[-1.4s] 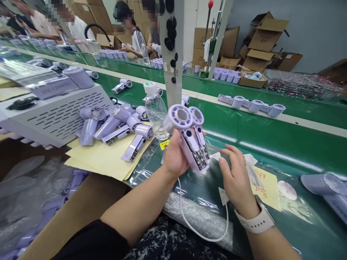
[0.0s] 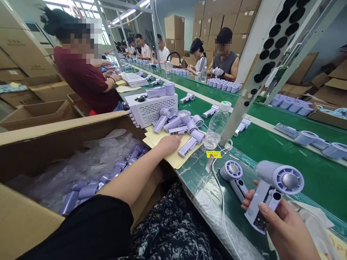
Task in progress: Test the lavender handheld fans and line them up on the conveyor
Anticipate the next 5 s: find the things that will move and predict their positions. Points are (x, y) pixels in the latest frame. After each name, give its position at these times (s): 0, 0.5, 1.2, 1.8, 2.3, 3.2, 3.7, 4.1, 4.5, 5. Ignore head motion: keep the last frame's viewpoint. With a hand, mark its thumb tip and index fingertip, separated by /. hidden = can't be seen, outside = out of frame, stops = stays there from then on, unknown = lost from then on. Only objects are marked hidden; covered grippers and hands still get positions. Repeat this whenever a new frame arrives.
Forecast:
lavender handheld fan: (269, 194) (265, 193) (270, 195) (268, 194) (279, 194) (268, 195) (266, 195) (287, 200) (330, 205) (326, 191)
lavender handheld fan: (236, 181) (236, 181) (236, 181) (236, 181) (236, 181) (236, 181) (236, 181) (236, 181) (249, 184) (272, 179)
left hand: (181, 143)/(181, 139) (176, 153)/(180, 149) (175, 158)/(176, 156) (175, 163)/(176, 158) (173, 152)/(175, 152) (171, 153)/(169, 154) (172, 152)/(171, 153) (189, 155)/(185, 158) (244, 183)/(244, 152) (279, 172)/(274, 163)
right hand: (258, 200)/(254, 192) (253, 201)/(250, 193) (254, 200)/(250, 192) (252, 200)/(248, 194) (279, 209)/(260, 194) (266, 213)/(254, 199) (254, 208)/(252, 196) (283, 202)/(265, 189) (323, 195)/(289, 191) (317, 193)/(292, 186)

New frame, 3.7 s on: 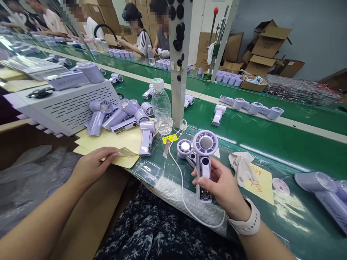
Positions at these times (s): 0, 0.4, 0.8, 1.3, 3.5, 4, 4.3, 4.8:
lavender handheld fan: (204, 162) (213, 161) (233, 154) (232, 144) (256, 169) outside outside outside
lavender handheld fan: (188, 153) (188, 153) (197, 157) (207, 146) (241, 169) outside hidden hidden
lavender handheld fan: (219, 114) (219, 114) (219, 114) (219, 114) (219, 114) (219, 114) (219, 114) (237, 95)
left hand: (117, 154)/(118, 155) (133, 151)/(133, 155) (194, 158)/(191, 130) (211, 139)/(210, 132) (242, 172)/(224, 128) unknown
right hand: (193, 179)/(196, 167) (212, 164)/(204, 157) (238, 146)/(221, 151) (237, 145)/(224, 146) (252, 191)/(260, 142) outside unknown

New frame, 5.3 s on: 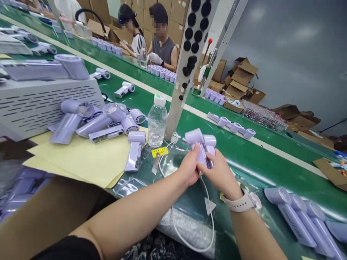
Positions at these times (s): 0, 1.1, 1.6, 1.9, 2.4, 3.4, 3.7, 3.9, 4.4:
lavender handheld fan: (210, 148) (209, 143) (209, 146) (212, 147) (206, 184) hidden hidden hidden hidden
lavender handheld fan: (198, 147) (193, 148) (193, 149) (197, 153) (196, 176) (193, 180) (193, 180) stops
white charging cable: (185, 243) (184, 251) (190, 247) (188, 252) outside stops
left hand: (199, 140)/(206, 148) (188, 140)/(200, 152) (188, 139)/(200, 153) (195, 148)/(204, 156) (202, 170)/(198, 163) (106, 178)/(112, 173) (99, 169)/(105, 173) (102, 175)/(109, 174) (143, 174)/(142, 178)
right hand: (199, 161)/(200, 156) (204, 179)/(198, 189) (207, 176)/(204, 191) (212, 173)/(207, 188) (201, 176)/(203, 166) (187, 201)/(185, 188) (187, 200)/(185, 189) (189, 199)/(186, 188) (183, 205)/(183, 186)

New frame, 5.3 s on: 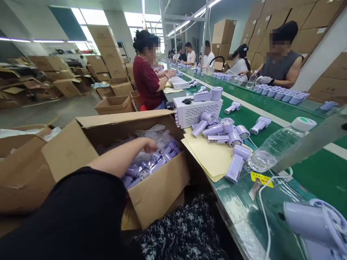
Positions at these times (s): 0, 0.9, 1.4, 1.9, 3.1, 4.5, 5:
lavender handheld fan: hidden hidden (301, 239) (270, 223) (193, 196) hidden hidden
translucent plastic bag: (155, 139) (167, 146) (230, 167) (243, 177) hidden hidden hidden
left hand: (172, 139)/(172, 138) (173, 135)/(172, 133) (258, 212)/(266, 201) (262, 202)/(272, 193) (196, 186)/(197, 188) unknown

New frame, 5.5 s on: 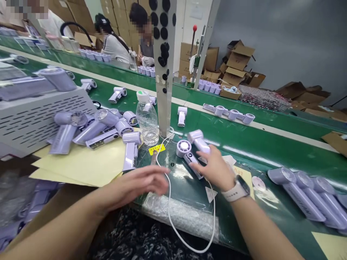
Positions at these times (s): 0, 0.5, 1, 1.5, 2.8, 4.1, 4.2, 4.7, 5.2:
lavender handheld fan: (189, 158) (190, 144) (191, 152) (175, 142) (169, 145) (202, 162) (193, 145) (195, 150) (194, 150)
lavender handheld fan: (200, 143) (200, 142) (206, 144) (190, 137) (186, 136) (222, 146) (226, 151) (217, 151) (220, 152)
white charging cable: (182, 240) (182, 240) (182, 240) (174, 228) (177, 228) stops
left hand: (151, 180)/(165, 176) (188, 136)/(193, 141) (179, 139)/(195, 155) (160, 132)/(183, 144) (151, 135)/(180, 148) (195, 159)/(195, 152) (191, 148)/(194, 149) (202, 163)/(202, 153) (202, 163)/(201, 148)
right hand: (192, 162)/(196, 154) (192, 174)/(190, 165) (195, 165)/(201, 170) (186, 170)/(181, 181) (193, 168)/(192, 183) (210, 164)/(207, 153) (213, 160)/(214, 155) (211, 162)/(208, 157) (213, 163)/(210, 156)

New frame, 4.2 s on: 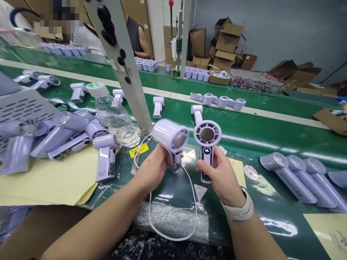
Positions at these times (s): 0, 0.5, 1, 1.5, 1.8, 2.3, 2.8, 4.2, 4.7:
lavender handheld fan: (172, 144) (172, 151) (172, 151) (175, 149) (175, 149) (173, 150) (177, 155) (182, 155) hidden
lavender handheld fan: (207, 149) (200, 152) (203, 152) (203, 154) (205, 151) (205, 153) (205, 156) (211, 161) hidden
left hand: (167, 150)/(176, 149) (180, 167)/(182, 153) (181, 167)/(182, 147) (182, 156)/(180, 150) (182, 156)/(179, 151) (180, 154)/(175, 146) (170, 152)/(173, 149) (184, 168)/(177, 150) unknown
right hand: (195, 160)/(198, 152) (192, 163)/(192, 156) (195, 164)/(194, 155) (198, 159)/(196, 155) (200, 156)/(199, 153) (208, 150)/(199, 156) (211, 149)/(200, 153) (198, 170)/(208, 149) unknown

